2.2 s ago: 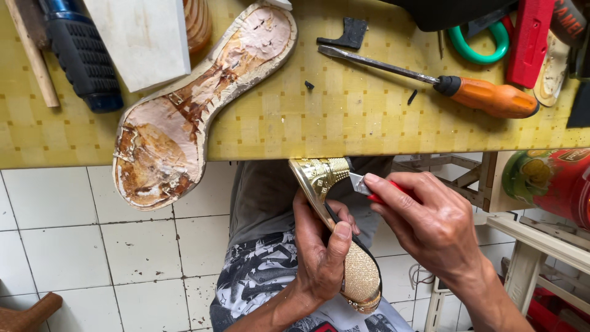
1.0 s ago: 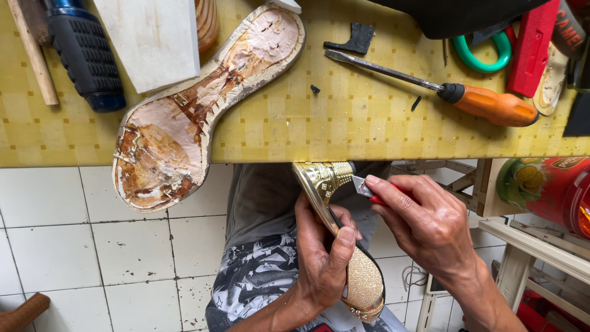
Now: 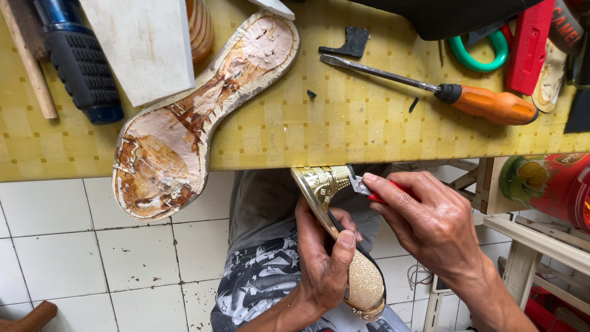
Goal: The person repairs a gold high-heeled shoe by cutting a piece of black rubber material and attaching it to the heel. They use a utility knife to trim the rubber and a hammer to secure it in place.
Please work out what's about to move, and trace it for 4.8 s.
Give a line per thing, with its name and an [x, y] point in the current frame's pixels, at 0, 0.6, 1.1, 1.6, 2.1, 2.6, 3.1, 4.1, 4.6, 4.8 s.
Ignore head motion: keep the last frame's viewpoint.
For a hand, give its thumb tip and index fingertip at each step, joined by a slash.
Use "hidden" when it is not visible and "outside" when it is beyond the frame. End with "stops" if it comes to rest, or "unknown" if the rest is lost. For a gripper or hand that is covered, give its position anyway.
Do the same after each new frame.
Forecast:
gold high-heeled shoe: [336, 231] [333, 230] [328, 220] [327, 209] [325, 208] [323, 201] [324, 197] [337, 241] [337, 213] [336, 192]
red utility knife: [382, 191] [377, 186] [378, 189] [381, 186] [381, 187] [384, 184] [384, 182] [387, 231] [387, 219] [385, 205]
left hand: [348, 234]/[332, 196] [347, 234]/[331, 194] [344, 228]/[322, 184] [344, 227]/[321, 181] [341, 225]/[321, 181] [340, 221]/[325, 184] [338, 220]/[317, 172] [333, 256]/[322, 227] [298, 204]/[349, 199] [297, 175]/[339, 180]
right hand: [375, 202]/[370, 177] [374, 199]/[363, 172] [375, 197]/[368, 173] [381, 198]/[371, 173] [382, 198]/[370, 171] [393, 197]/[371, 170] [387, 196]/[365, 164] [388, 248]/[366, 195] [357, 212]/[378, 189] [353, 194]/[375, 180]

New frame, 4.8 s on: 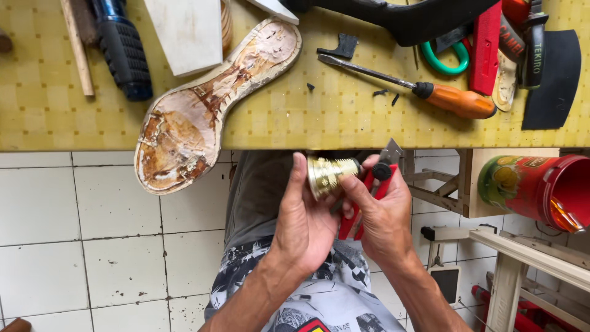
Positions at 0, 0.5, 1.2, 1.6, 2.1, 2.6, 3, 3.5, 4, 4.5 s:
gold high-heeled shoe: [329, 176] [329, 169] [330, 170] [331, 170] [333, 174] [324, 209] [343, 244] [338, 246] stops
red utility knife: [372, 188] [410, 181] [396, 172] [398, 169] [392, 156] [414, 215] [403, 276] [420, 309] [407, 316] [398, 319]
left hand: [296, 157]/[332, 165] [314, 145]/[323, 151] [317, 146]/[325, 155] [320, 147]/[327, 154] [323, 151]/[331, 155] [334, 233]/[321, 189] [355, 321]/[334, 236] [345, 316]/[331, 234] [340, 309]/[328, 229] [341, 313]/[327, 232]
right hand: [344, 178]/[363, 168] [401, 189]/[400, 160] [383, 177]/[370, 166] [380, 177]/[370, 163] [377, 169]/[365, 148] [416, 217]/[408, 192] [403, 289]/[398, 258] [412, 314]/[412, 287] [396, 316]/[398, 297] [382, 321]/[380, 308]

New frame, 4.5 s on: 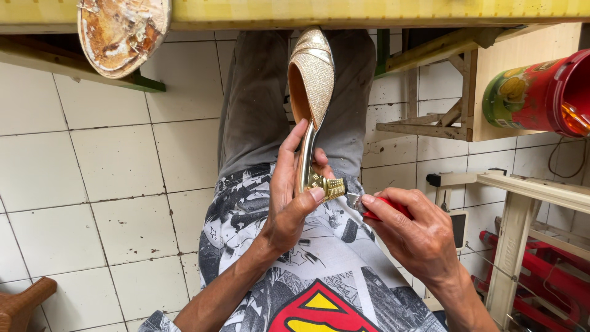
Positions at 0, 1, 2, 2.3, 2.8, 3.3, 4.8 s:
gold high-heeled shoe: [311, 125] [314, 125] [313, 121] [314, 123] [320, 134] [332, 116] outside
red utility knife: [385, 208] [388, 204] [379, 198] [377, 197] [387, 193] [393, 194] [398, 138]
left hand: [318, 190]/[305, 122] [324, 191]/[308, 123] [323, 189]/[308, 125] [323, 191]/[309, 126] [333, 216]/[312, 146] [338, 228]/[315, 149] [368, 134]/[337, 33]
right hand: [369, 214]/[366, 199] [370, 209]/[367, 194] [368, 207]/[362, 186] [367, 200]/[361, 177] [358, 213]/[361, 173] [363, 187]/[363, 183] [331, 137]/[368, 110]

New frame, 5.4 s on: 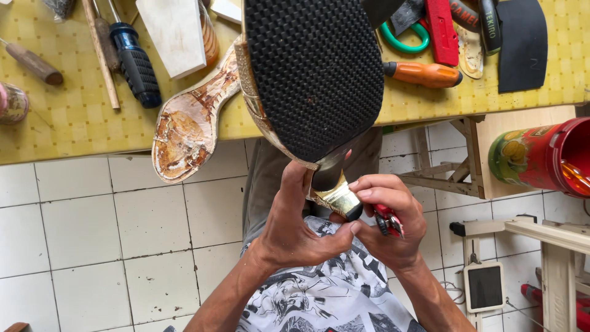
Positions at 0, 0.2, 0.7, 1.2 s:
gold high-heeled shoe: [316, 106] [317, 105] [323, 119] [203, 159]
red utility knife: [387, 220] [384, 223] [367, 239] [379, 230]
left hand: [355, 223]/[327, 158] [352, 220]/[325, 153] [356, 258]/[297, 175] [272, 298]/[257, 252]
right hand: [350, 230]/[364, 198] [350, 222]/[355, 202] [322, 248]/[340, 229] [341, 223]/[341, 195]

